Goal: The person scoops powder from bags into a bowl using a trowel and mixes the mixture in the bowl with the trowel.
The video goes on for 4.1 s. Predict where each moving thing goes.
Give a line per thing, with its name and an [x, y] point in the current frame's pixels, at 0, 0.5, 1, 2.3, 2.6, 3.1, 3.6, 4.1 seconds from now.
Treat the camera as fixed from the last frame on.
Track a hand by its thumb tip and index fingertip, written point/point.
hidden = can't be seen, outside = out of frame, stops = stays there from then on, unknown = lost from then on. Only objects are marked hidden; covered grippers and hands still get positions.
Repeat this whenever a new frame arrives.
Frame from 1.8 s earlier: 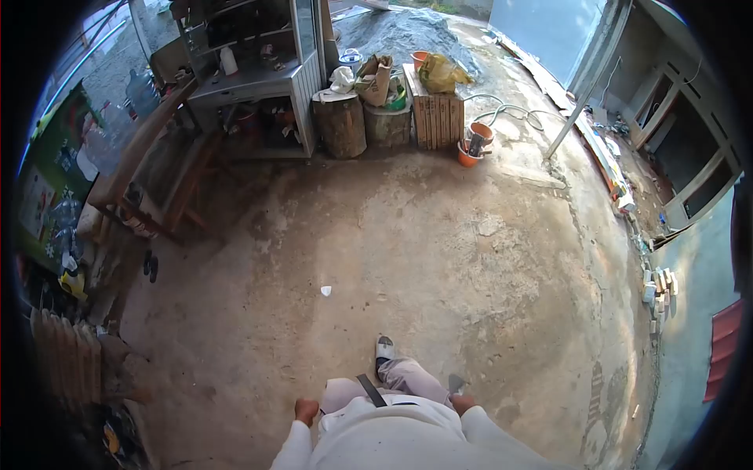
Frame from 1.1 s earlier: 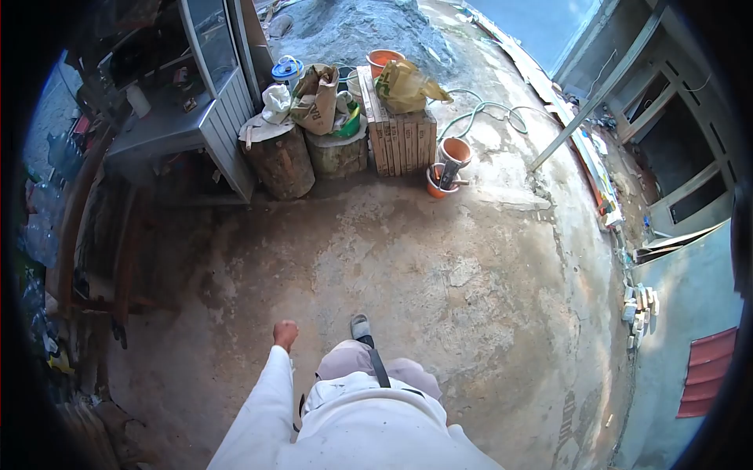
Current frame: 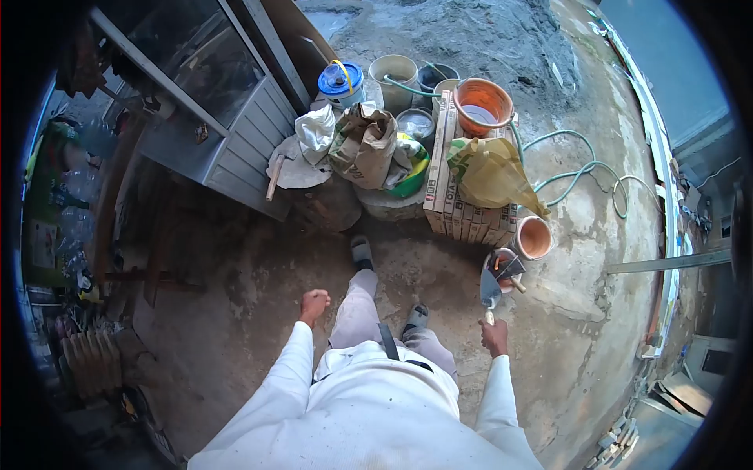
metal trowel with pale handle: [489, 296] [404, 184] [383, 123] [350, 128] [358, 139] [344, 134] [356, 166] [350, 160]
brown paper cement bag: [365, 145] [368, 145] [368, 144] [343, 141] stops
left hand: [325, 294]/[328, 294] [360, 122]/[356, 131] [349, 105]/[347, 107] [292, 143]/[293, 153] [285, 154]/[288, 161] [288, 150]/[291, 154] stops
right hand: [482, 321]/[484, 328] [397, 210]/[407, 211] [376, 135]/[386, 134] [361, 135]/[361, 136] [365, 146]/[367, 146] [351, 144]/[354, 143] [357, 163]/[366, 162] [353, 160]/[362, 161]

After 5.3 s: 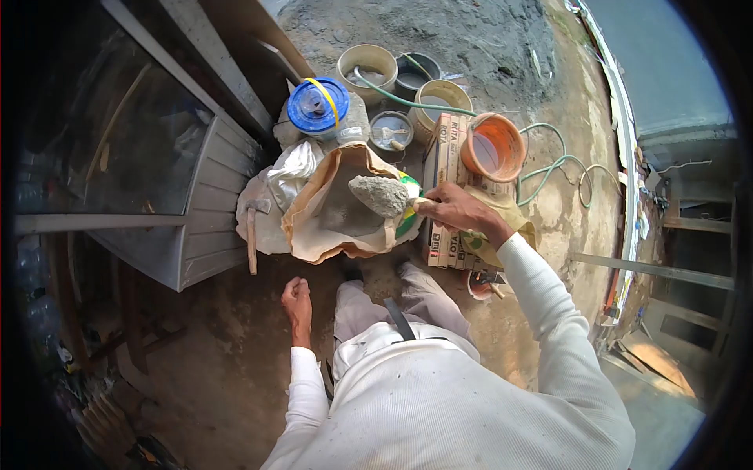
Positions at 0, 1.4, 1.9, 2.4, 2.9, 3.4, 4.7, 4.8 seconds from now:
metal trowel with pale handle: [392, 199] [524, 142] [385, 195] [362, 196] [348, 196] [340, 200] [435, 185] [478, 170]
left hand: [304, 281]/[300, 277] [364, 343]/[363, 347] [328, 318]/[334, 318] [317, 365]/[323, 365] [306, 364]/[312, 364] [303, 362]/[307, 363] [335, 324]/[338, 324] [345, 324]/[347, 325]
right hand: [417, 207]/[430, 219] [535, 160]/[539, 155] [421, 217]/[426, 208] [353, 204]/[358, 202] [349, 202]/[357, 206] [345, 204]/[351, 213] [462, 202]/[466, 222] [501, 191]/[504, 210]

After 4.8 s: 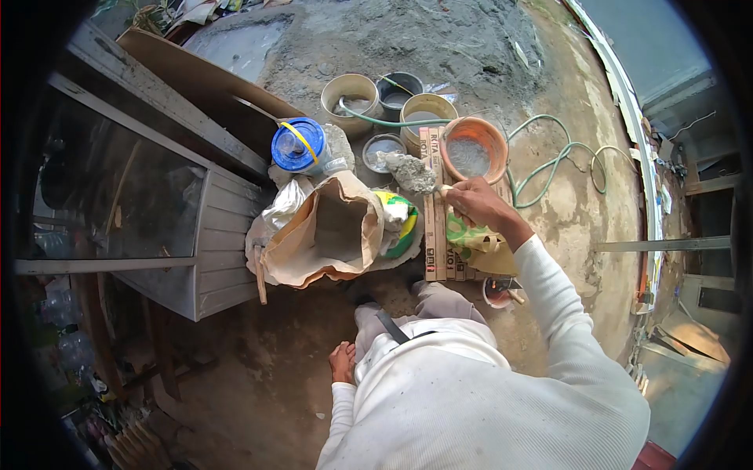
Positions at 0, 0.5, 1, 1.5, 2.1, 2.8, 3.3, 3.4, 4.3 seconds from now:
metal trowel with pale handle: [420, 177] [494, 153] [489, 157] [447, 147] hidden hidden hidden hidden [328, 243]
left hand: [345, 342]/[349, 342] [373, 346]/[379, 349] [386, 326]/[389, 324] [356, 323]/[361, 327] [324, 361]/[333, 363] [338, 394]/[346, 393] [340, 394]/[347, 392] [339, 395]/[346, 393] [348, 382]/[351, 377]
right hand: [448, 193]/[458, 212] [506, 161]/[511, 173] [503, 163]/[507, 169] [470, 163]/[476, 158] [342, 224]/[343, 222] [355, 237]/[356, 233] [357, 239]/[359, 233] [356, 241]/[358, 235] [352, 236]/[348, 226]

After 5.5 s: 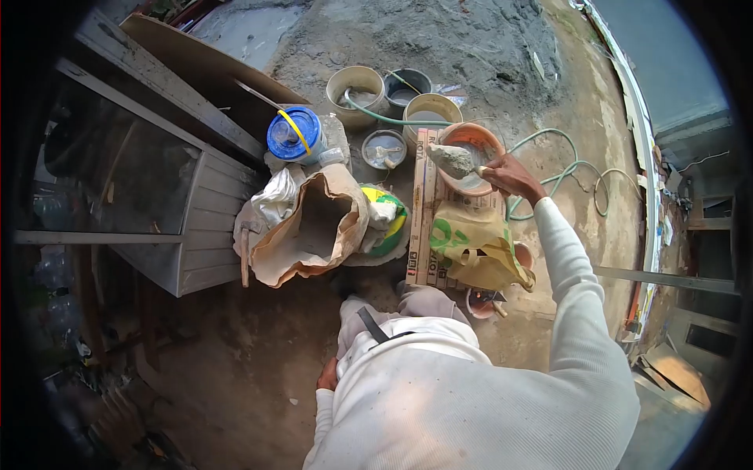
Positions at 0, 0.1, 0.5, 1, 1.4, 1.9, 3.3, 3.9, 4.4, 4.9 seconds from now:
metal trowel with pale handle: [460, 163] [473, 162] [484, 168] [482, 165] [488, 164] [488, 153] hidden hidden hidden [438, 458]
left hand: [345, 369]/[338, 361] [344, 369]/[338, 363] [343, 366]/[342, 359] [351, 368]/[350, 362] [354, 370]/[352, 363] [301, 354]/[298, 346] outside outside [400, 464]/[405, 456] outside
right hand: [484, 172]/[491, 185] [493, 173]/[499, 185] [501, 176]/[506, 188] [497, 171]/[506, 181] [502, 178]/[504, 174] [502, 171]/[509, 168] [383, 370]/[389, 352] [405, 366]/[411, 353] [447, 414]/[461, 403] [440, 464]/[451, 456]

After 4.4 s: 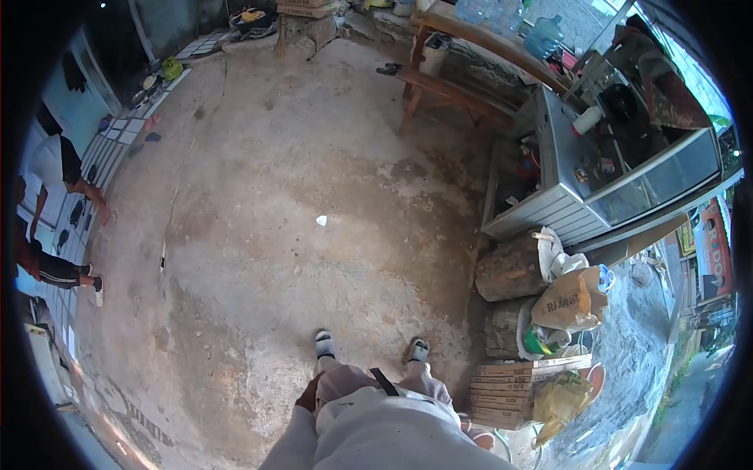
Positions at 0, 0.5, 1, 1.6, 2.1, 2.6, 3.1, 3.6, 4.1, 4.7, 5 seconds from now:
metal trowel with pale handle: hidden [438, 431] [422, 448] [436, 441] [436, 428] [443, 440] [503, 388] [586, 324] [614, 310] [601, 293] hidden
left hand: [329, 375]/[335, 380] [272, 354]/[276, 355] [189, 465]/outside outside outside [603, 382]/[613, 392] [642, 282]/[646, 293] [649, 224]/[643, 230] [669, 278]/[667, 285] [667, 310]/[666, 311] [641, 285]/[641, 283]
right hand: [473, 420]/[477, 429] [432, 437]/[440, 444] [411, 451]/[418, 461] [432, 453]/[433, 461] [434, 438]/[432, 446] [438, 447]/[433, 454] [496, 395]/[489, 402] [579, 335]/[575, 341] [612, 322]/[610, 327] [600, 301]/[599, 304] [591, 298]/[588, 301]

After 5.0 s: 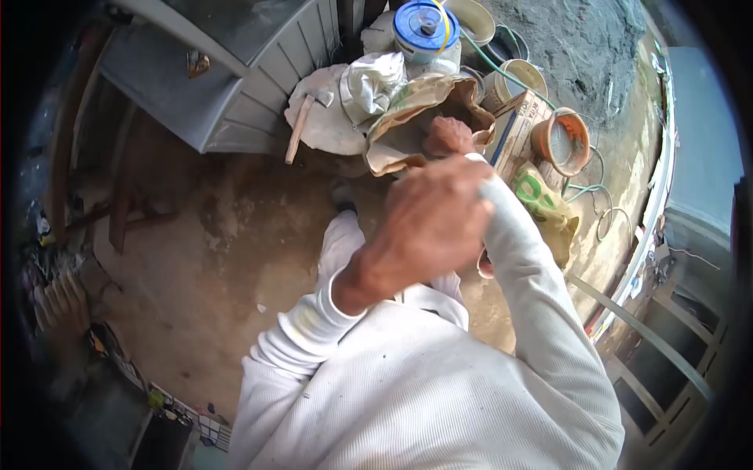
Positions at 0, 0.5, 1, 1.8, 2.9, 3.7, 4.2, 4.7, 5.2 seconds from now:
metal trowel with pale handle: hidden hidden hidden [421, 113] [566, 146] [588, 164] [582, 158] [590, 161] [595, 148]
brown paper cement bag: [424, 120] [427, 133] [428, 137] [430, 135] [421, 126] stops
left hand: [489, 210]/[485, 185] [366, 117]/[357, 121] [376, 124]/[364, 128] [378, 142]/[353, 115] [395, 264]/[373, 276] [382, 272]/[382, 279] [415, 289]/[405, 290] [527, 290]/[522, 281] [510, 289]/[512, 272]
right hand: [434, 135]/[437, 135] [413, 143]/[421, 149] [411, 134]/[412, 148] [428, 127]/[425, 145] [579, 171]/[578, 189] [591, 176]/[586, 186] [587, 166]/[584, 178] [593, 170]/[594, 174] [597, 176]/[595, 173]

